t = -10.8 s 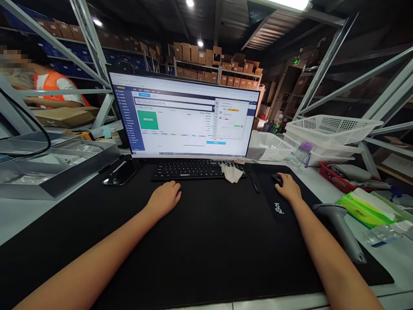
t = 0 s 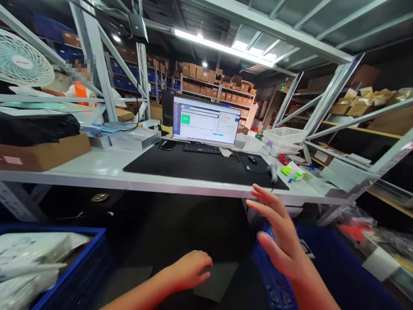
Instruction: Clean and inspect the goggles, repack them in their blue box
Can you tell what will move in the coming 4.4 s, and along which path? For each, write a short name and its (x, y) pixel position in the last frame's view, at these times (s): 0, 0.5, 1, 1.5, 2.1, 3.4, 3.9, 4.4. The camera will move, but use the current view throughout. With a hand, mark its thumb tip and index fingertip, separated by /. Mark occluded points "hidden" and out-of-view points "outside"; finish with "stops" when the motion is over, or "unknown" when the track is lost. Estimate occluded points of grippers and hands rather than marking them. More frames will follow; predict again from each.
left hand: (206, 279)/(210, 274) (207, 192)/(209, 195) (197, 151)/(195, 147) (197, 153)/(196, 149) stops
right hand: (251, 240)/(243, 210) (238, 173)/(236, 169) (250, 161)/(254, 157) (249, 160)/(250, 155) stops

